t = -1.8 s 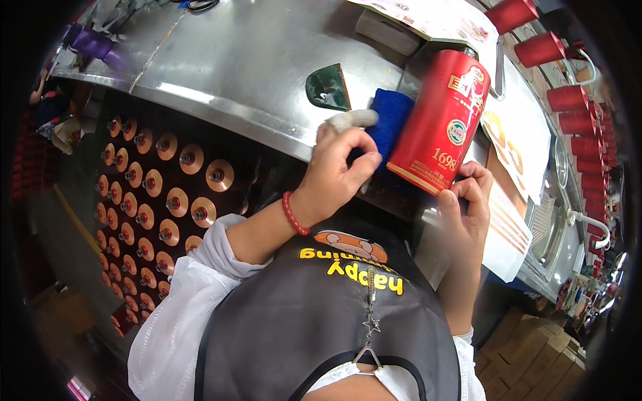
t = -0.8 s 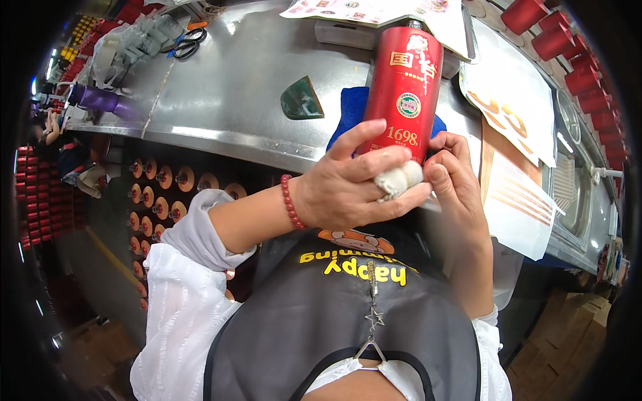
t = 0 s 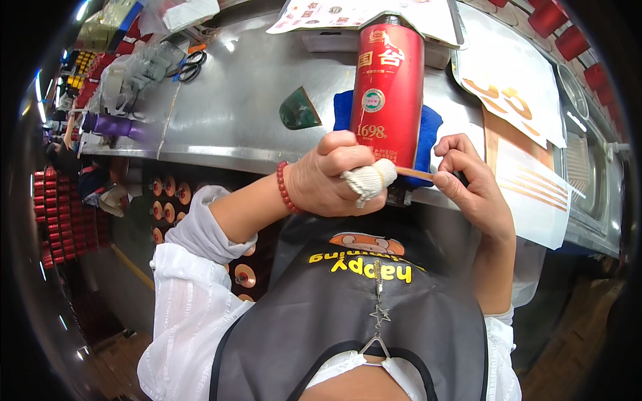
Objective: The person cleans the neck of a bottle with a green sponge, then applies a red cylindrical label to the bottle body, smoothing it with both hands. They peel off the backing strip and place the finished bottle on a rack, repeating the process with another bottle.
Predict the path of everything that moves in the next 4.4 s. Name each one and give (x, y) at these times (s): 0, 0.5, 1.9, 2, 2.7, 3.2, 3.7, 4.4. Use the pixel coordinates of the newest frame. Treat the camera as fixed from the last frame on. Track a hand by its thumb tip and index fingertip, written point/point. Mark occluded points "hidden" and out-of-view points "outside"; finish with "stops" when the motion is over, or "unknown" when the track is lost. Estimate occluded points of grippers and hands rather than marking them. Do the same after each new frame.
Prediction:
thin gold decal strip: (409, 172) (410, 172) (412, 171) (407, 170) (402, 168) (387, 165) stops
dark green scraper: (452, 175) (456, 175) (454, 175) (454, 175) hidden hidden (429, 179) (429, 177)
left hand: (365, 182)/(378, 190) (368, 180)/(380, 190) (372, 179)/(382, 186) (368, 179)/(378, 186) (366, 180)/(382, 181) (369, 168)/(375, 150) (374, 160)/(360, 105) (363, 155)/(349, 106)
right hand: (433, 180)/(446, 184) (429, 177)/(442, 179) (427, 176)/(440, 180) (426, 175)/(439, 180) (419, 171)/(432, 173) (417, 180)/(428, 173) (403, 181)/(419, 175) (404, 180)/(420, 175)

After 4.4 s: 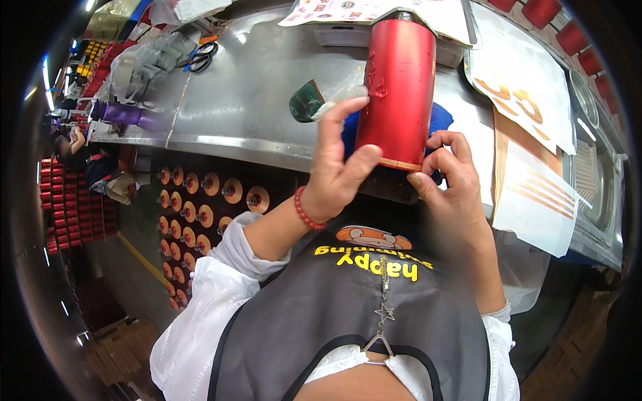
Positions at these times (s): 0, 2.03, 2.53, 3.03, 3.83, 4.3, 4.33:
red bottle with gold print: (397, 93) (186, 363) (194, 379) (254, 381) (262, 378) (213, 382) (213, 382)
dark green scraper: (437, 177) (323, 201) hidden hidden hidden hidden hidden
left hand: (373, 152)/(361, 103) (97, 334)/(98, 320) (176, 393)/(180, 397) (239, 389)/(244, 395) (249, 376)/(257, 384) (142, 283)/(135, 286) (138, 267)/(130, 268)
right hand: (412, 179)/(428, 175) (310, 196)/(272, 170) (306, 120)/(277, 93) (334, 79)/(305, 52) (341, 109)/(306, 84) (340, 96)/(330, 69) (338, 101)/(326, 72)

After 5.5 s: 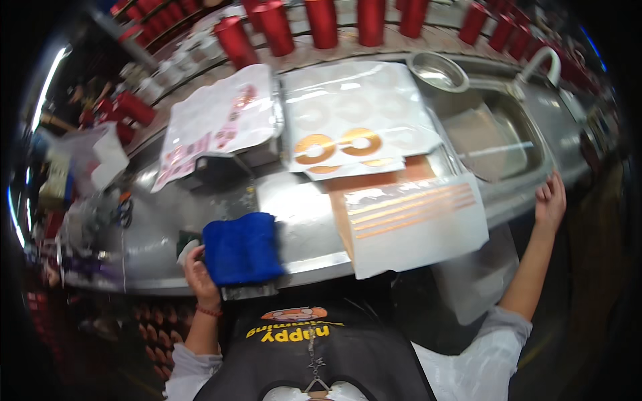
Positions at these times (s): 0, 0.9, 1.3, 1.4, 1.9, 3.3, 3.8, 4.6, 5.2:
bunch of gold-striped decal sheets: (483, 140) (478, 151) (477, 170) (477, 173) (473, 166) (520, 150) (532, 153) (517, 153) (457, 155)
left hand: (197, 261)/(202, 246) (175, 264)/(180, 257) (200, 277)/(187, 266) (198, 274)/(188, 264) (187, 271)/(185, 267) (185, 256)/(184, 243) (363, 271)/(373, 244) (462, 136)/(436, 73) (428, 75)/(430, 80)
right hand: (556, 178)/(555, 170) (504, 134)/(506, 139) (504, 180)/(501, 184) (502, 182)/(501, 187) (489, 171)/(485, 177) (520, 122)/(520, 125) (548, 122)/(539, 106) (562, 150)/(560, 142) (514, 144)/(515, 134)

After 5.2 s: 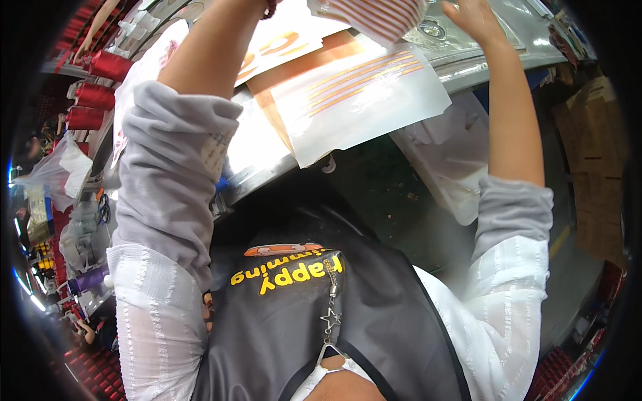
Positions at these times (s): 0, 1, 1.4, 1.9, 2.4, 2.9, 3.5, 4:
dark green scraper: (155, 224) (155, 224) (155, 224) (155, 224) (155, 224) (155, 224) (162, 217) (154, 209)
green scraper with gold edge: (153, 200) (153, 200) (153, 200) (153, 200) (153, 200) (153, 200) (158, 196) (154, 179)
bunch of gold-striped decal sheets: (371, 17) (417, 33) (361, 93) (362, 113) stops
white sheet with four gold strips: (361, 98) (515, 100) (480, 54) (419, 1) (357, 83) (374, 67) stops
left hand: outside (318, 12)/(319, 12) (295, 94)/(286, 88) (292, 34)/(302, 42) (291, 99)/(276, 94) (197, 198)/(196, 194) (177, 221)/(152, 211) (170, 216)/(149, 207)
right hand: (451, 11)/(450, 2) (574, 84)/(575, 90) unknown

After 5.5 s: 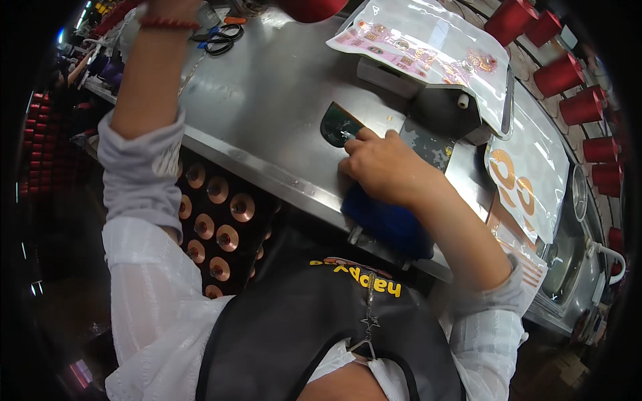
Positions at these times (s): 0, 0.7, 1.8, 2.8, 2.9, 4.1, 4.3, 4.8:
plain red bottle: hidden (308, 141) (302, 151) (309, 169) (307, 169) (296, 170) stops
gold ring decal: (526, 195) (522, 198) (561, 167) (386, 108) (373, 124) (359, 142) stops
right hand: (363, 167)/(350, 165) (533, 227)/(529, 211) (576, 178)/(572, 179) (403, 138)/(386, 120) (356, 161)/(349, 147) (362, 149)/(342, 147) (362, 165)/(353, 131) (322, 190)/(351, 146)

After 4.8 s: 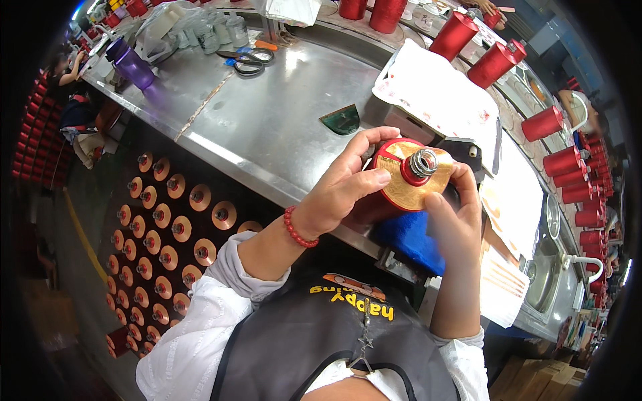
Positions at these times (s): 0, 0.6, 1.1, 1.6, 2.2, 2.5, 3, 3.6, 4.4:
dark green scraper: hidden hidden hidden hidden hidden hidden (425, 234) (428, 217) hidden
plain red bottle: (399, 181) (404, 181) (403, 183) (404, 182) (410, 179) (406, 180) (407, 180) (403, 169) (408, 165)
gold ring decal: (413, 175) (414, 176) (416, 177) (415, 177) (417, 175) (413, 174) (411, 178) (411, 168) (413, 157)
left hand: (388, 173)/(395, 132) (405, 186)/(402, 134) (393, 161)/(407, 141) (401, 174)/(410, 142) (402, 233)/(414, 197) (399, 224)/(413, 216) (389, 215)/(401, 212) (402, 189)/(381, 153) (408, 212)/(414, 208)
right hand: (428, 194)/(434, 170) (429, 190)/(435, 167) (430, 189)/(435, 168) (420, 192)/(431, 162) (421, 199)/(435, 170) (416, 196)/(434, 170) (428, 190)/(428, 172) (435, 171)/(434, 172) (429, 175)/(433, 158)

